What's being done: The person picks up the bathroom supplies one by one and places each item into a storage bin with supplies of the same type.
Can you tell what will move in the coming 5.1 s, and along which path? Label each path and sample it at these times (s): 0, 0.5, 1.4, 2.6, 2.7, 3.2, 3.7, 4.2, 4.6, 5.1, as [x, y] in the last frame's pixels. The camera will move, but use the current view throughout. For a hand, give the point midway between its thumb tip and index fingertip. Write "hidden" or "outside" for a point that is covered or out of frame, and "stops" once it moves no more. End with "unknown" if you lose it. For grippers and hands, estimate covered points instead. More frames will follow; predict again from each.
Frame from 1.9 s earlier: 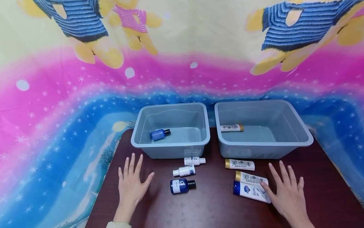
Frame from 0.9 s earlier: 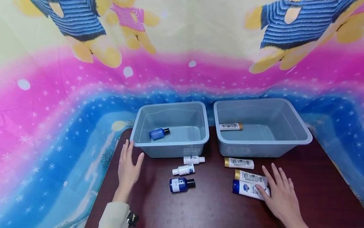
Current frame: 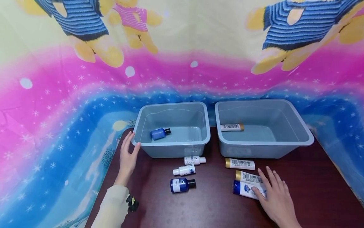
right hand: [258, 179] [254, 179] [230, 185] [195, 187] [193, 187] [186, 186] [181, 185] stops

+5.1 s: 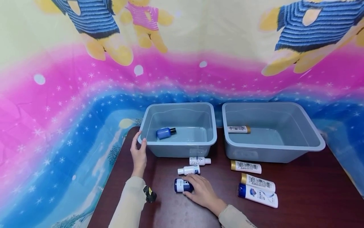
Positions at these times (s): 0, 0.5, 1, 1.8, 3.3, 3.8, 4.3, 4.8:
dark blue bottle with white label and black cap: [185, 186] [185, 184] [184, 183] [185, 178] [185, 158] [184, 152] [185, 147] [186, 141]
right hand: [185, 187] [184, 185] [183, 184] [184, 179] [185, 159] [184, 154] [185, 148] [185, 143]

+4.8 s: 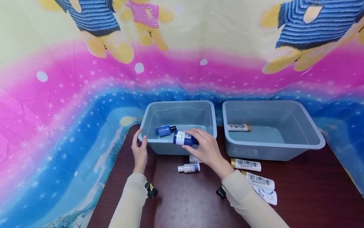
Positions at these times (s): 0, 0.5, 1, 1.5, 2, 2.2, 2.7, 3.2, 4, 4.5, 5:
dark blue bottle with white label and black cap: [186, 139] [187, 133] [187, 128] [187, 126] [187, 125] [186, 125] [186, 126] [186, 128] [189, 132] [173, 137] [173, 137]
right hand: [185, 140] [186, 134] [187, 129] [188, 127] [187, 126] [187, 126] [187, 126] [187, 127] [188, 129] [189, 125] [188, 122]

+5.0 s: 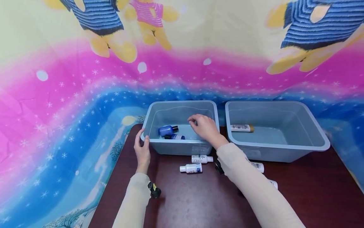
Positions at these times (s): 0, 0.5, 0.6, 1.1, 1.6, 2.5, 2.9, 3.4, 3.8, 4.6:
right hand: [190, 122] [187, 123] [186, 124] [186, 127] [186, 133] [188, 146] [191, 153] [195, 158] [195, 164] [195, 167]

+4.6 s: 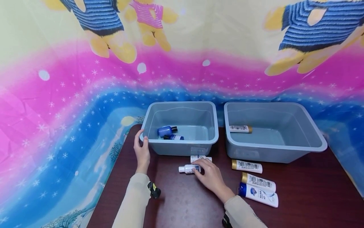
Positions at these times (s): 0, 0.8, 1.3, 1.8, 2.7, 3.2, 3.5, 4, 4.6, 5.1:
small white bottle with blue label: [191, 169] [190, 169] [189, 170] [190, 169] [189, 171] [188, 171] [187, 171] [183, 168] [182, 163] [183, 158]
right hand: [194, 167] [194, 168] [191, 169] [192, 171] [191, 172] [190, 171] [189, 171] [185, 169] [185, 165] [186, 160]

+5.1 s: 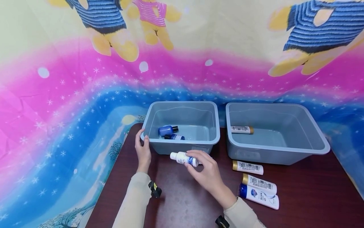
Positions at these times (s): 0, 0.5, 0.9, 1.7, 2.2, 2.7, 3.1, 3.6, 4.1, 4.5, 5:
small white bottle with blue label: [185, 159] [190, 154] [195, 148] [204, 137] [203, 132] [200, 129] [201, 130] [199, 129] [198, 132] [202, 132] [204, 135]
right hand: [188, 161] [193, 155] [198, 149] [207, 137] [206, 132] [203, 129] [202, 129] [200, 129] [199, 130] [200, 130] [206, 131]

